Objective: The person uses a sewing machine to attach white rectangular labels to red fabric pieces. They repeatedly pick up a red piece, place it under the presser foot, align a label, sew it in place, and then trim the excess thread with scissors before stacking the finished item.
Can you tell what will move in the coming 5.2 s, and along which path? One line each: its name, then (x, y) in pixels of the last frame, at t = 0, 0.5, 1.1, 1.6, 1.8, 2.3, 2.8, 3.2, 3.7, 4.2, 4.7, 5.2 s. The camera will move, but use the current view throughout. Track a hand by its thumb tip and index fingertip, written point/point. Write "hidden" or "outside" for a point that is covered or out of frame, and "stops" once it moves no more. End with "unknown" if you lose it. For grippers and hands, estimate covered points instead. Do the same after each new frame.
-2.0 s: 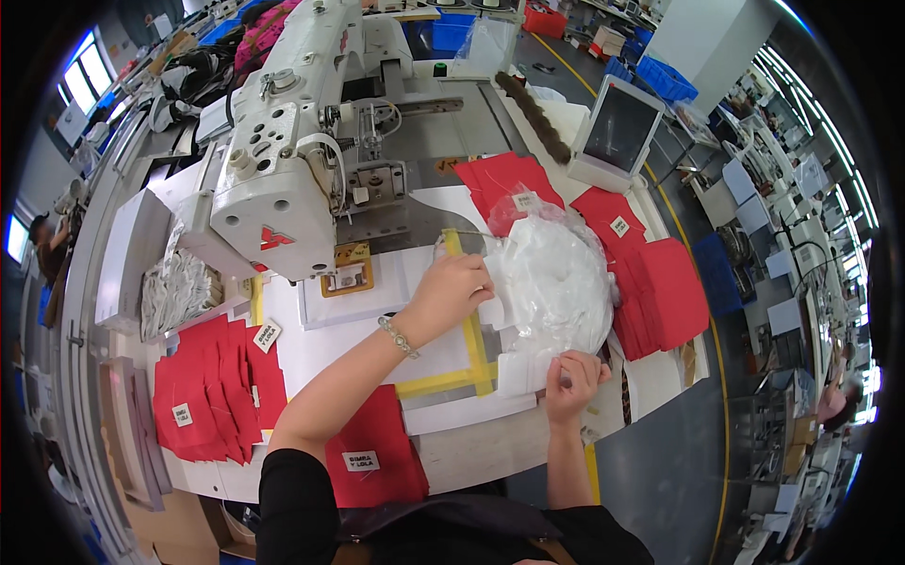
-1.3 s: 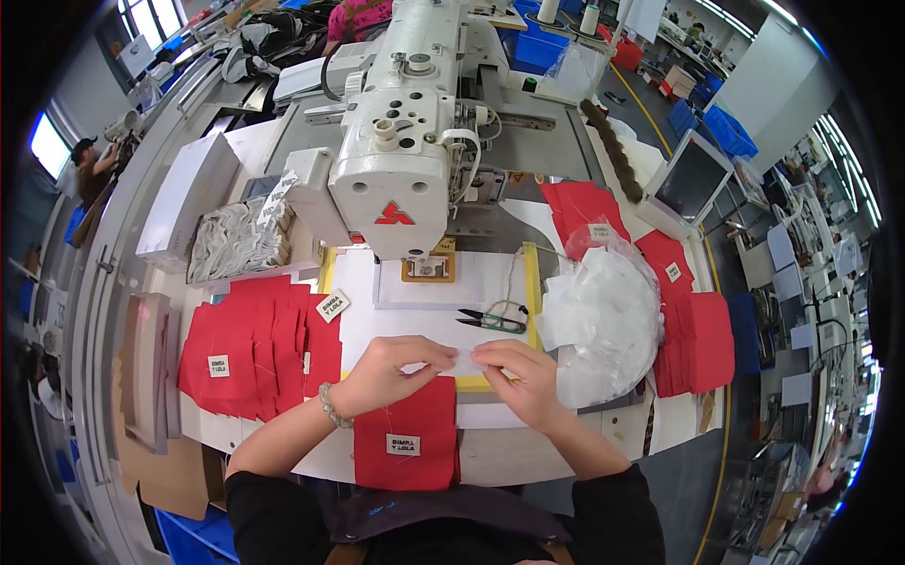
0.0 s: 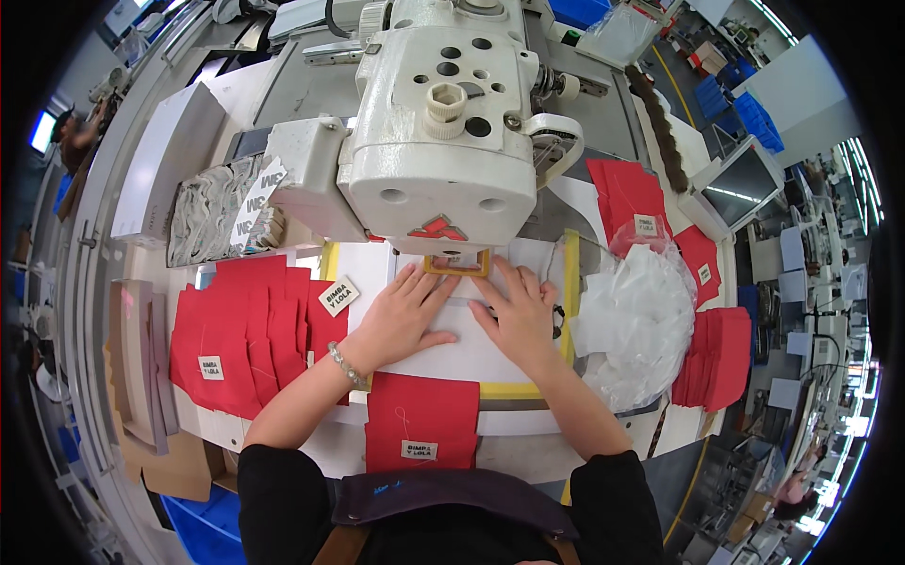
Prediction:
red fabric piece with sewn label: (423, 422) (423, 422) (423, 422) (423, 422) (423, 422) (423, 422) (422, 428) (422, 433) (379, 487) (242, 365) stops
red fabric piece: hidden hidden hidden hidden hidden hidden hidden hidden (420, 441) (420, 441) (430, 444) (439, 441)
green and black thread snips: (557, 319) (557, 319) (557, 319) (557, 319) (510, 322) (537, 318) (533, 320) stops
left hand: (455, 340)/(454, 275) (458, 339)/(451, 271) (467, 333)/(447, 264) (475, 332)/(451, 258) (475, 328)/(451, 257) (462, 323)/(445, 250) (414, 412)/(408, 380) (408, 408)/(403, 393) (324, 496)/(325, 489) (267, 325)/(257, 292) (435, 413)/(433, 413) (432, 417)/(443, 410)
right hand: (476, 305)/(478, 276) (476, 304)/(476, 275) (476, 304)/(477, 276) (481, 308)/(483, 277) (509, 325)/(517, 297) (551, 334)/(556, 319) (553, 332)/(555, 314) (553, 329)/(555, 311) (553, 327)/(555, 309) (553, 327)/(556, 308) (551, 328)/(555, 311) (478, 448)/(474, 444)

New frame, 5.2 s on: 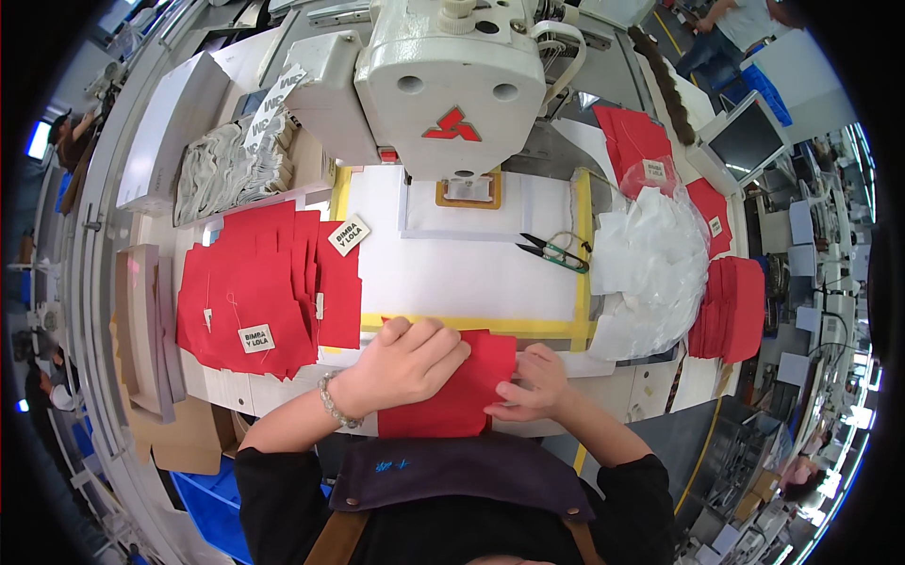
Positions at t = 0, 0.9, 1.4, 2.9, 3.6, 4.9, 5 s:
red fabric piece: (452, 379) (555, 230) (507, 206) (465, 211) stops
left hand: (445, 356)/(457, 346) (496, 271)/(511, 257) (453, 245)/(463, 231) (418, 247)/(408, 230) stops
right hand: (494, 392)/(490, 385) (575, 260)/(590, 205) (540, 228)/(557, 168) (525, 235)/(508, 218) (537, 238)/(517, 222) (525, 252)/(521, 226) (525, 253)/(521, 231)

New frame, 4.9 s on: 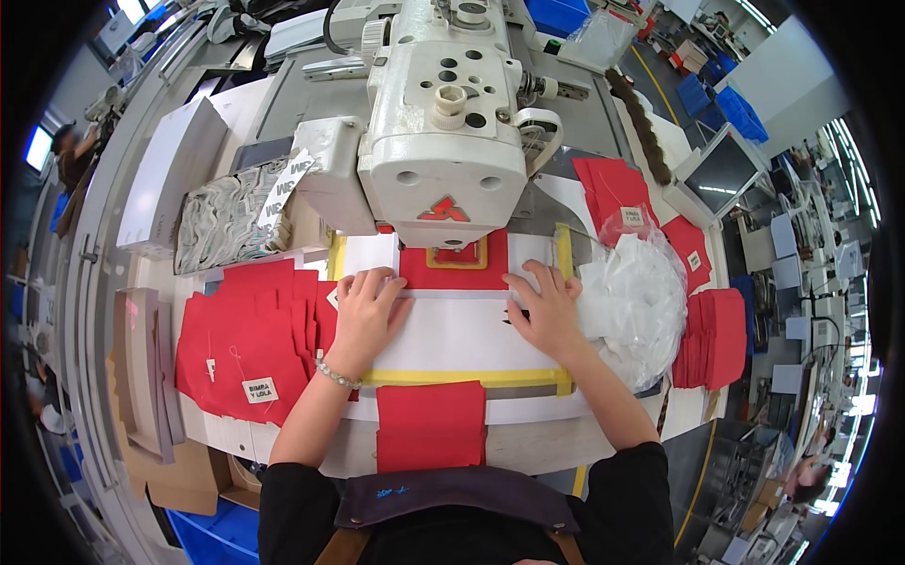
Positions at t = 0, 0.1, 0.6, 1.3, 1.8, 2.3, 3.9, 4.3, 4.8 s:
white Bimba y Lola label: (334, 298) (334, 298) (334, 298) (334, 298) (334, 298) (334, 298) (344, 296) (345, 304) (437, 308)
left hand: (406, 301)/(402, 286) (406, 301)/(402, 286) (406, 301)/(401, 290) (407, 302)/(400, 289) (406, 302)/(408, 282) (407, 301)/(409, 282) (356, 312)/(341, 290) (354, 310)/(345, 300) (429, 313)/(425, 290)
right hand: (513, 305)/(508, 281) (512, 306)/(508, 286) (513, 309)/(507, 294) (512, 308)/(508, 294) (509, 310)/(504, 289) (506, 284)/(505, 252) (505, 315)/(502, 288) (466, 331)/(461, 307) (444, 314)/(448, 300)

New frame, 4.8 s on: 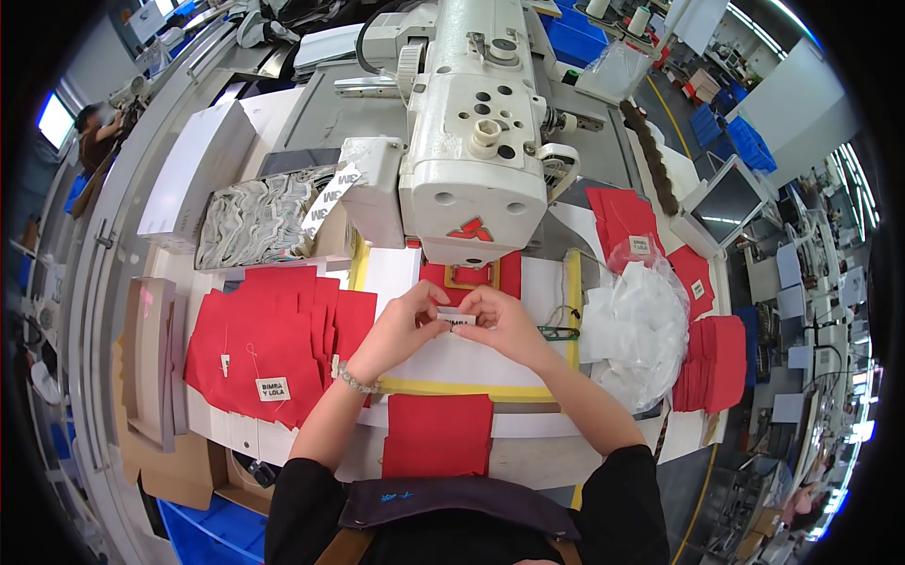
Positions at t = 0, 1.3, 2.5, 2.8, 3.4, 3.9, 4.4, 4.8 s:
red fabric piece: (472, 284) (472, 284) (455, 294) (458, 293) (461, 291) (468, 290) (473, 278) (468, 280)
white Bimba y Lola label: (457, 319) (475, 274) (470, 273) (473, 274) (475, 277) (470, 277) (466, 275) (463, 273)
left hand: (444, 327)/(441, 306) (482, 329)/(468, 279) (461, 313)/(440, 259) (462, 311)/(441, 260) (462, 317)/(442, 265) (463, 319)/(445, 264) (458, 299)/(441, 258) (464, 300)/(443, 256)
right hand: (459, 329)/(463, 316) (492, 271)/(493, 262) (482, 298)/(466, 279) (489, 298)/(475, 281) (492, 303)/(473, 282) (492, 304)/(471, 284) (491, 287)/(474, 268) (491, 288)/(482, 274)

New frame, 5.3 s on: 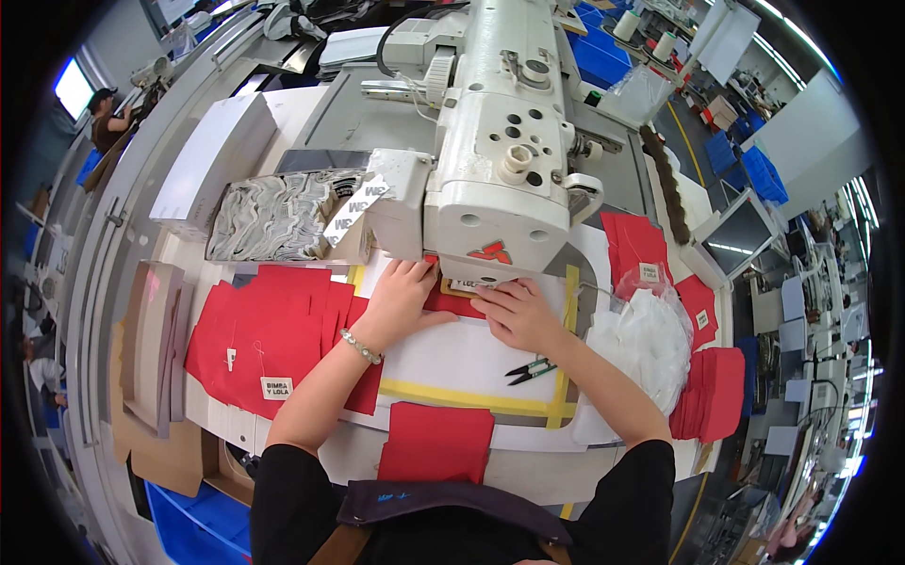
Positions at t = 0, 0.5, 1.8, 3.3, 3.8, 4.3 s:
red fabric piece: (455, 301) (456, 306) (458, 308) (465, 293) (481, 302) (480, 307)
left hand: (452, 318)/(434, 271) (436, 309)/(445, 291) (443, 301)/(464, 292) (419, 296)/(423, 272) (454, 321)/(451, 304) (443, 328)/(447, 323)
right hand: (492, 315)/(477, 303) (480, 321)/(474, 308) (481, 315)/(477, 305) (507, 310)/(502, 299) (521, 317)/(522, 315) (527, 333)/(521, 328)

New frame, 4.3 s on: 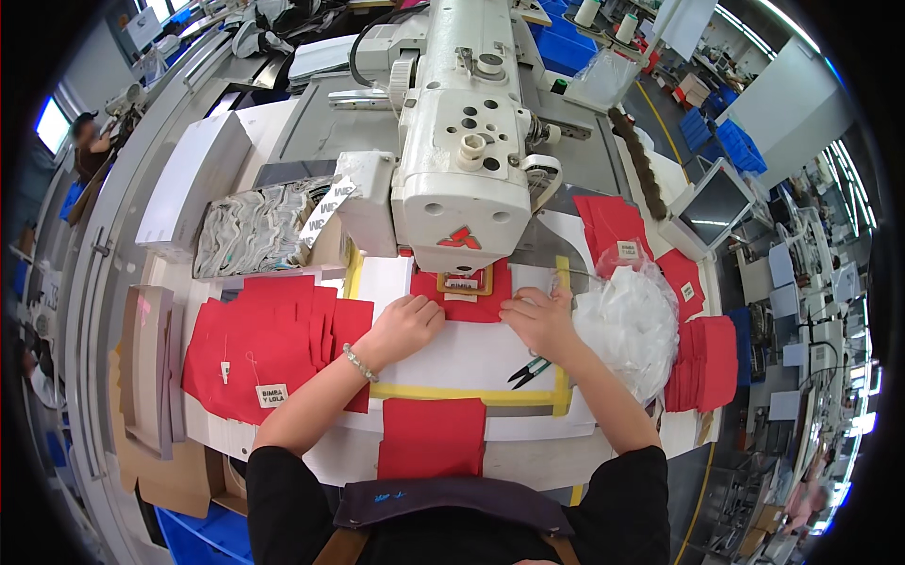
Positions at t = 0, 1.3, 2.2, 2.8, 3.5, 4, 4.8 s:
red fabric piece: (462, 299) (394, 373) (383, 337) (258, 353) (244, 360) stops
white Bimba y Lola label: (461, 288) (410, 381) (313, 376) (251, 368) (239, 378) stops
green and black thread snips: (532, 371) (492, 324) (459, 325) (484, 359) (493, 370) stops
thin white backing piece: hidden hidden hidden hidden hidden (595, 365) (476, 337)
left hand: (429, 324)/(432, 319) (398, 438)/(416, 424) (348, 347)/(353, 333) (208, 365)/(214, 365) (301, 336)/(289, 307) (384, 341)/(385, 314) (458, 349)/(468, 335)
right hand: (512, 321)/(505, 317) (493, 333)/(489, 304) (465, 335)/(460, 308) (484, 368)/(485, 338) (589, 377)/(603, 367) (586, 373)/(595, 359) (488, 346)/(485, 339)

